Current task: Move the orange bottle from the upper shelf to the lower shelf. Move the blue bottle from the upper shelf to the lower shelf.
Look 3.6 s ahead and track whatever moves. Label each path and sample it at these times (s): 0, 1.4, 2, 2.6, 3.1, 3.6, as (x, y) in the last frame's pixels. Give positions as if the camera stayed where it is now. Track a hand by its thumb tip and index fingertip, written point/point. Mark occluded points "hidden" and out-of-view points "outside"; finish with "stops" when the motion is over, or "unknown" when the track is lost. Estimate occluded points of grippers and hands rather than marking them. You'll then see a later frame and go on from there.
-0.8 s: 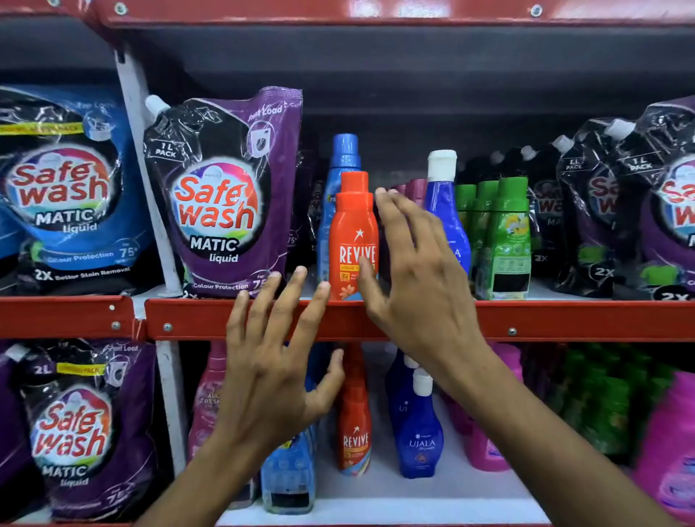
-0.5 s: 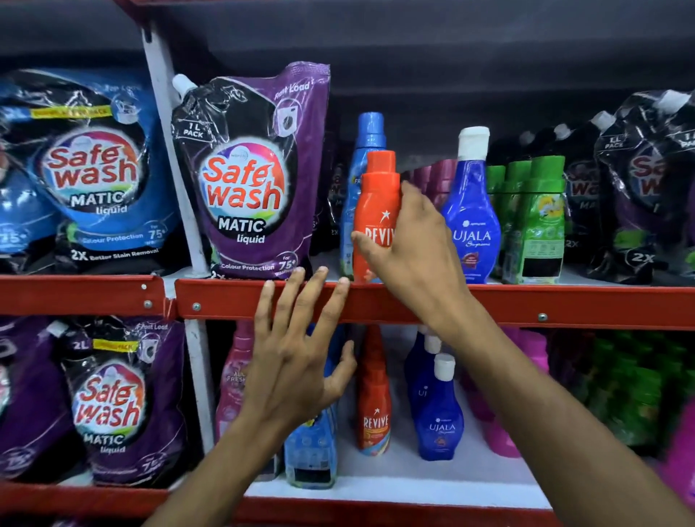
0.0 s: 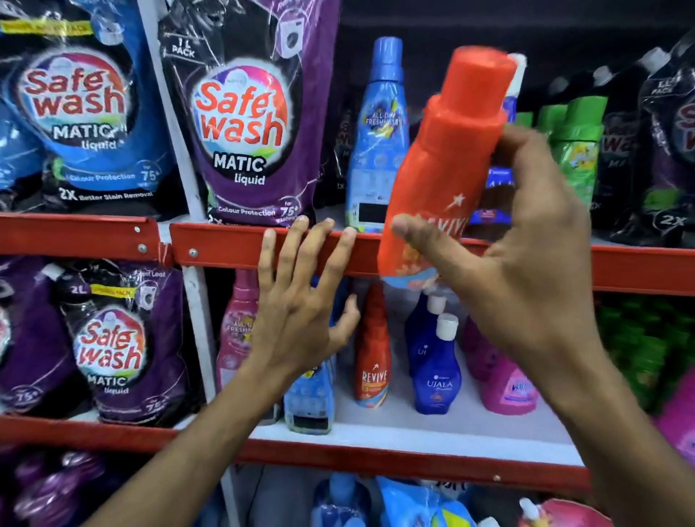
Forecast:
orange Revive bottle: (443, 174) (387, 399) stops
dark blue Ujala bottle with white cap: (501, 168) (501, 168) (494, 155) (588, 253) (464, 380) (448, 390)
left hand: (347, 292)/(343, 225) (355, 293)/(340, 227) (408, 299)/(419, 226) (410, 294)/(419, 225) (408, 296)/(420, 225) (414, 300)/(422, 227)
right hand: (400, 213)/(468, 140) (426, 304)/(446, 274) (443, 199)/(529, 120) (495, 307)/(619, 234) (428, 411)/(483, 364) (412, 425)/(463, 377)

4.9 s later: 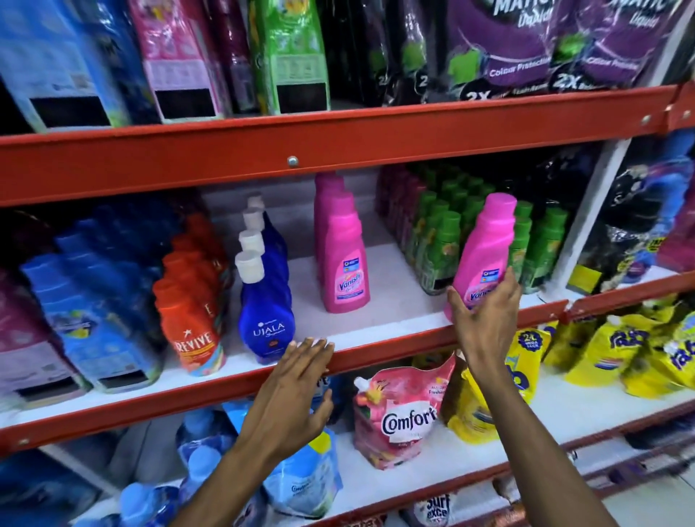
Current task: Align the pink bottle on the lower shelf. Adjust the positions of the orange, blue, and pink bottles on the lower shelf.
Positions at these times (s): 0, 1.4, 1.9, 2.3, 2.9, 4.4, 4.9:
pink Vanish bottle: (483, 258) (356, 278) stops
left hand: (329, 396)/(331, 344) (231, 392)/(235, 381) (189, 371)/(171, 344) (192, 364)/(172, 341) (177, 365)/(155, 342) (277, 337)/(274, 321) (350, 326)/(336, 307)
right hand: (450, 288)/(508, 271) (293, 327)/(302, 304) (217, 360)/(213, 334) (214, 362)/(212, 339) (245, 358)/(232, 350) (378, 326)/(376, 313) (382, 322)/(373, 293)

